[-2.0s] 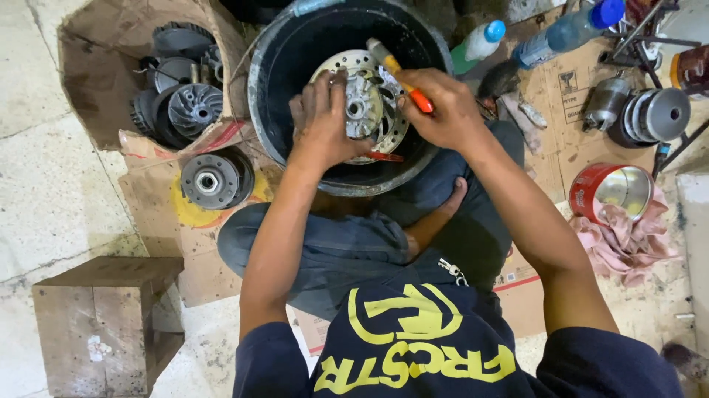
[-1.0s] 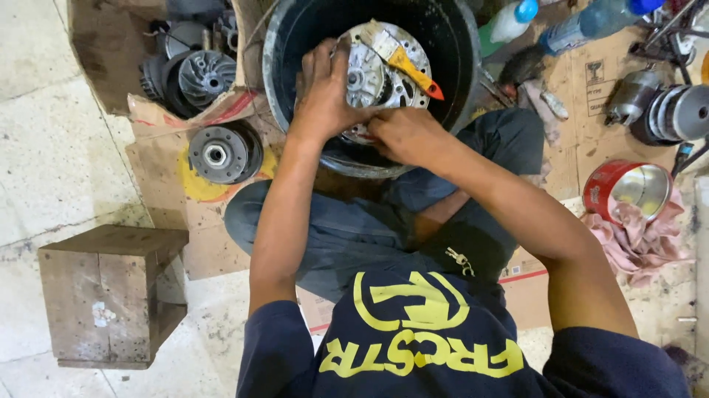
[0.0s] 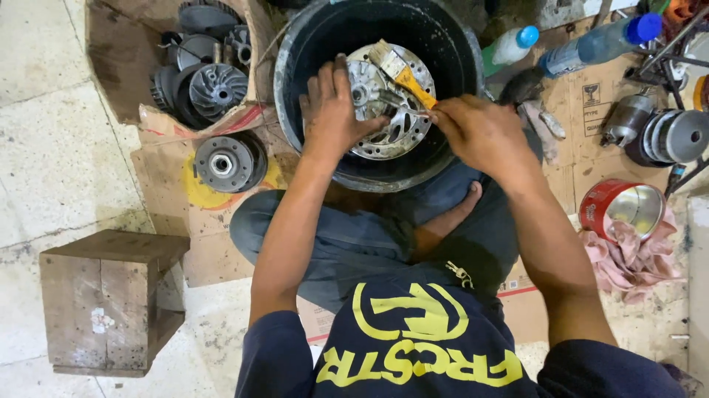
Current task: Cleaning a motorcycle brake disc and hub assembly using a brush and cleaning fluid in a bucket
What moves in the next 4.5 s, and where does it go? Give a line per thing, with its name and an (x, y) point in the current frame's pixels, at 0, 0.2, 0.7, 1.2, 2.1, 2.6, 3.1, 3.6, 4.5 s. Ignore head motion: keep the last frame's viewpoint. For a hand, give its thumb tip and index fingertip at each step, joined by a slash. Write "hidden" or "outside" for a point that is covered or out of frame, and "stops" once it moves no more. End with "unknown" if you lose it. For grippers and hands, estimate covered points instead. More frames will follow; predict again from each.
round silver pulley hub: (359, 91) (364, 92) (365, 91) stops
thin metal scraper with red handle: (421, 113) (414, 99) (407, 92) (403, 94) (394, 95) (399, 90) (401, 95) (401, 103) (402, 104)
left hand: (387, 120)/(342, 59) (383, 119)/(352, 61) (372, 132)/(362, 68) (375, 126)/(364, 66) (372, 124)/(363, 61) (371, 121)/(366, 57) (372, 123)/(364, 58) stops
right hand: (434, 115)/(435, 107) (423, 101)/(437, 97) (410, 95)/(432, 83) (406, 95)/(423, 109) (396, 97)/(413, 86) (401, 94)/(438, 109) (405, 96)/(430, 87) (400, 103)/(429, 96) (406, 102)/(419, 90)

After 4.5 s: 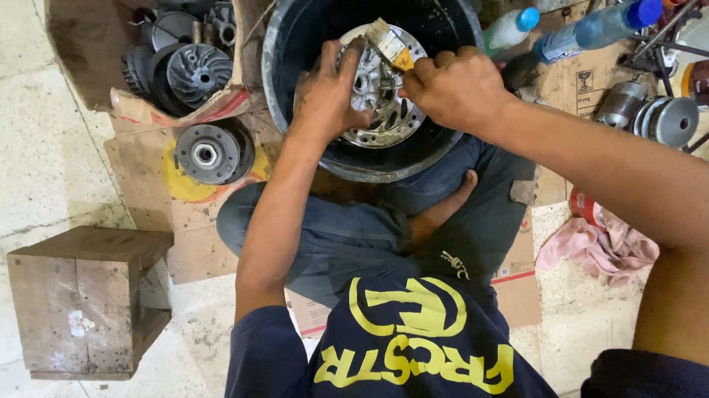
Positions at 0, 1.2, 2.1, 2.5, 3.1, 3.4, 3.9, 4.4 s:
thin metal scraper with red handle: (399, 91) (399, 105) (407, 85) (409, 90) (409, 92) (399, 89) (405, 92) (414, 89)
left hand: (367, 115)/(358, 46) (374, 122)/(352, 54) (382, 129)/(344, 58) (360, 138)/(360, 45) (364, 134)/(365, 47) stops
right hand: (403, 89)/(417, 77) (403, 101)/(418, 114) (414, 102)/(421, 93) (446, 100)/(409, 86) (434, 107)/(410, 90) (439, 103)/(398, 88) (437, 104)/(406, 86) (444, 90)/(420, 83)

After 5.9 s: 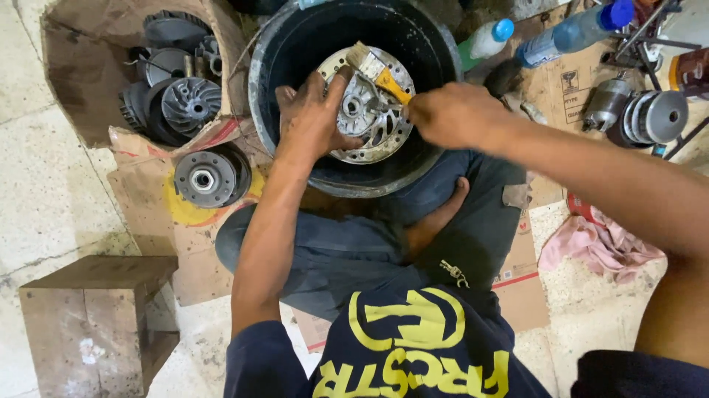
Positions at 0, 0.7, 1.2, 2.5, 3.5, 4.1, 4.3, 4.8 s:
round silver pulley hub: (353, 105) (353, 104) (342, 91) (325, 80) (333, 81) (334, 84) (333, 85) (341, 87)
thin metal scraper with red handle: (401, 108) (391, 104) (386, 106) (365, 86) (370, 86) (389, 99) (383, 95) (370, 82)
left hand: (359, 148)/(344, 69) (357, 143)/(341, 75) (360, 126)/(326, 57) (352, 106)/(304, 65) (360, 105)/(312, 64) (360, 115)/(310, 63) (359, 115)/(311, 63) (359, 106)/(325, 64)
right hand: (407, 115)/(411, 120) (418, 123)/(402, 95) (395, 111)/(406, 101) (370, 90)/(390, 109) (374, 90)/(399, 108) (417, 103)/(396, 93) (402, 105)/(391, 91) (396, 81)/(377, 74)

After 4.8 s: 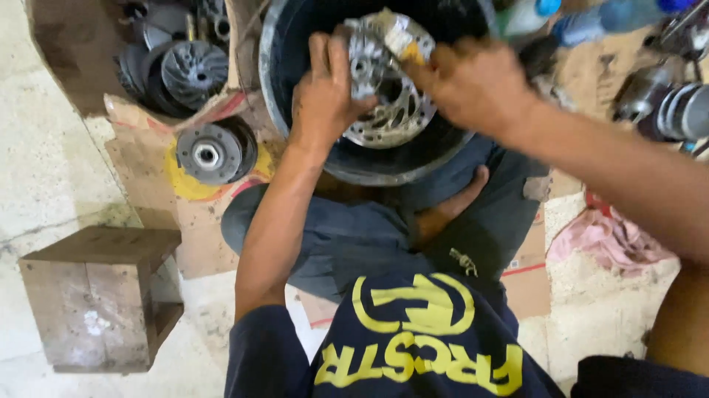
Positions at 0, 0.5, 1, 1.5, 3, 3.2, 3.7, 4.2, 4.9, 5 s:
round silver pulley hub: (362, 65) (363, 62) (360, 62) (365, 63) (345, 51) (347, 52) (339, 51) (343, 52) (345, 51) (348, 54)
thin metal scraper with red handle: (398, 62) (412, 80) (395, 77) (398, 83) (395, 71) (398, 66) (394, 74) (395, 78) stops
left hand: (380, 87)/(347, 38) (375, 95)/(348, 35) (367, 107)/(332, 39) (366, 99)/(352, 40) (358, 91)/(320, 23) (362, 87)/(321, 24) (362, 91)/(317, 14) (363, 93)/(327, 17) (364, 93)/(324, 18) (363, 93)/(331, 26)
right hand: (427, 63)/(406, 54) (429, 87)/(416, 92) (401, 72)/(407, 67) (411, 87)/(403, 87) (400, 81)/(413, 70) (403, 71)/(424, 75) (406, 80)/(410, 69) (407, 82)/(415, 70) (408, 85)/(424, 75) (401, 84)/(424, 68)

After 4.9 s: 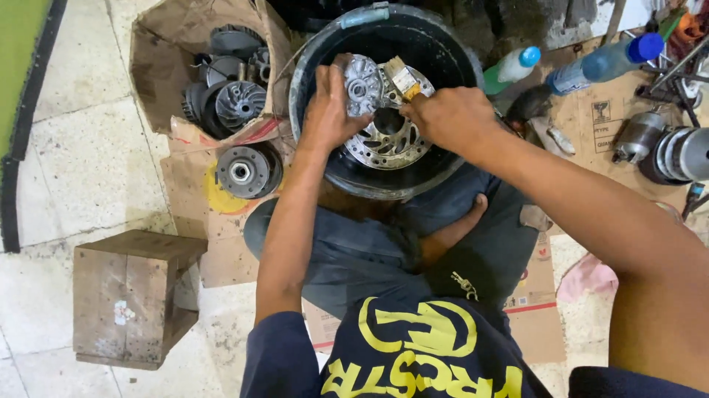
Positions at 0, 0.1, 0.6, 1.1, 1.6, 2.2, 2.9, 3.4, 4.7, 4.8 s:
round silver pulley hub: (358, 86) (360, 89) (358, 88) (359, 89) (363, 101) stops
left hand: (373, 120)/(342, 62) (372, 120)/(347, 67) (377, 117)/(337, 69) (383, 123)/(338, 68) (376, 136)/(358, 66) (379, 124)/(349, 63) (377, 125)/(349, 64) (373, 129)/(350, 63) stops
right hand: (407, 113)/(422, 107) (400, 110)/(419, 99) (400, 109)/(421, 101) (407, 124)/(416, 113) (412, 123)/(421, 111) (407, 102)/(416, 128) (410, 101)/(426, 120) (410, 106)/(429, 84) (396, 104)/(426, 96) (401, 107)/(420, 96)

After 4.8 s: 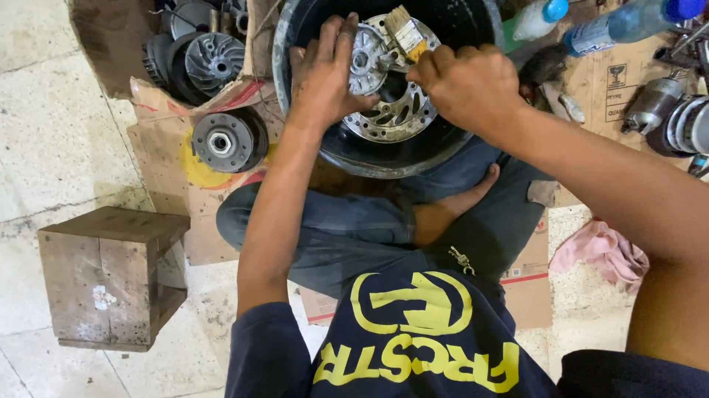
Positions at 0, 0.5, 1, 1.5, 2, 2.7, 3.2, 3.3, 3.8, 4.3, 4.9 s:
round silver pulley hub: (361, 60) (360, 59) (361, 59) (358, 54) (365, 55) (372, 58) (377, 55) (373, 53) (373, 55) (370, 56) (350, 38)
thin metal scraper with red handle: (405, 70) (420, 72) (411, 70) (429, 71) (401, 70) (401, 78) (419, 67) (404, 73) (406, 79) (414, 73) (403, 48)
left hand: (376, 96)/(352, 18) (375, 94)/(350, 17) (376, 96)/(352, 18) (377, 90)/(343, 19) (379, 85)/(353, 17) (371, 91)/(365, 30) (372, 87)/(365, 39) (372, 90)/(360, 37) (373, 89)/(360, 40) (385, 91)/(365, 31) (359, 42)/(334, 11)
right hand: (409, 72)/(432, 59) (429, 78)/(447, 64) (414, 73)/(459, 90) (459, 82)/(439, 60) (436, 87)/(405, 64) (408, 82)/(407, 76) (438, 64)/(432, 61) (412, 77)/(410, 72) (412, 83)/(419, 80) (418, 77)/(444, 71) (407, 47)/(426, 37)

